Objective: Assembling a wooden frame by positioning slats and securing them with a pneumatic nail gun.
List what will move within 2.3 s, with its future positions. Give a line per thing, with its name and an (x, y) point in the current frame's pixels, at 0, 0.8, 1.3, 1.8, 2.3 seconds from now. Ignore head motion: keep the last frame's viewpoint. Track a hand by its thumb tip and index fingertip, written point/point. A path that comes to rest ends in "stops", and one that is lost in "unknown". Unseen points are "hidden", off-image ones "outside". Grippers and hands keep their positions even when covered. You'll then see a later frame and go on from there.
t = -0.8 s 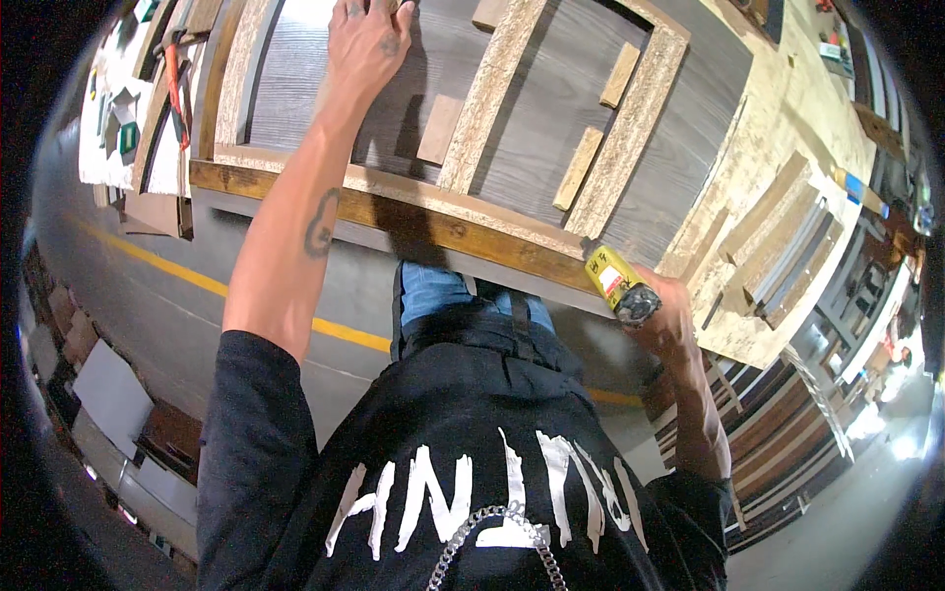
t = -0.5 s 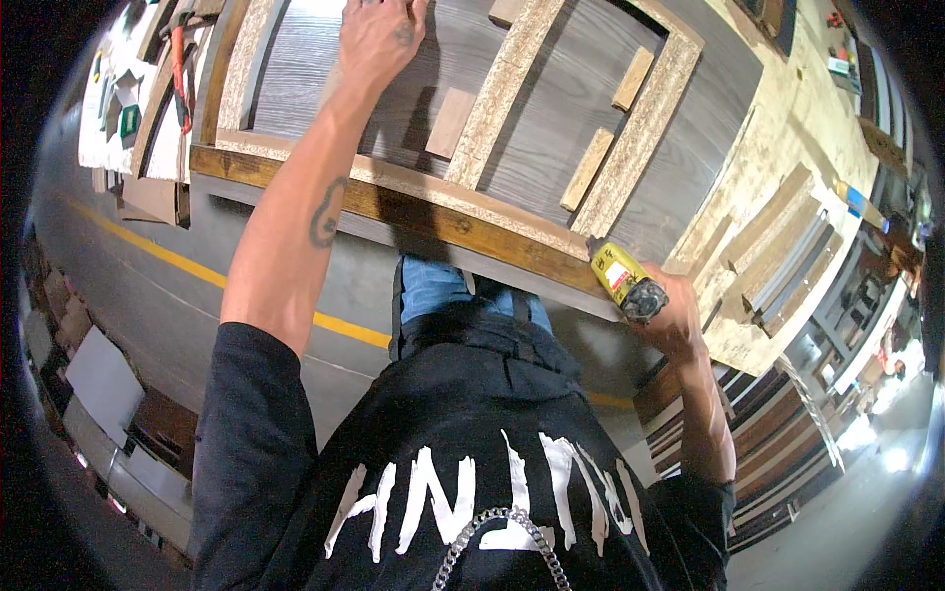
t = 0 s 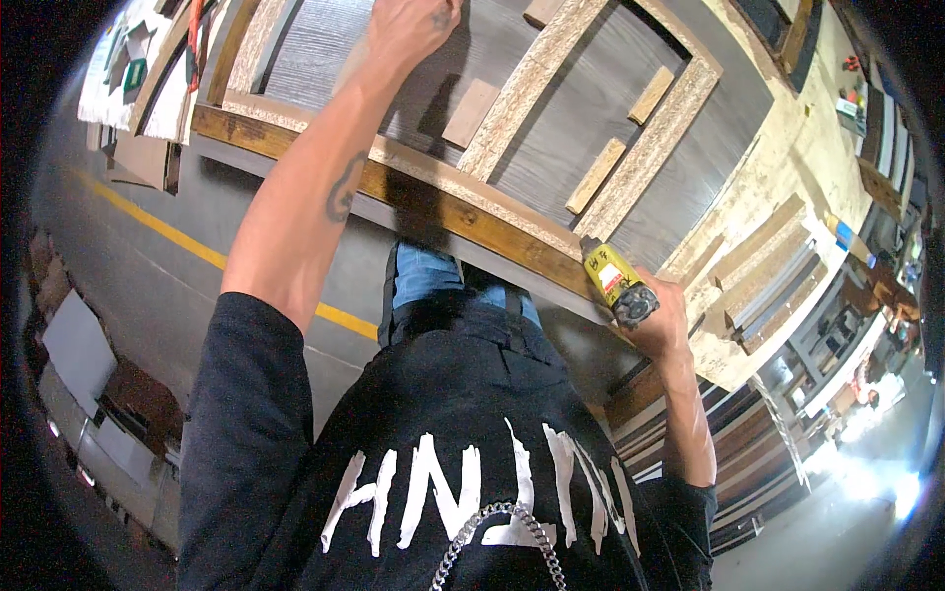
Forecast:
yellow pneumatic nail gun: (619, 287) (608, 279) (658, 249) (746, 116) (754, 154)
right hand: (607, 303)/(624, 282) (601, 294)/(614, 278) (654, 276)/(663, 253) (744, 133)/(749, 124) (730, 161)/(750, 170)

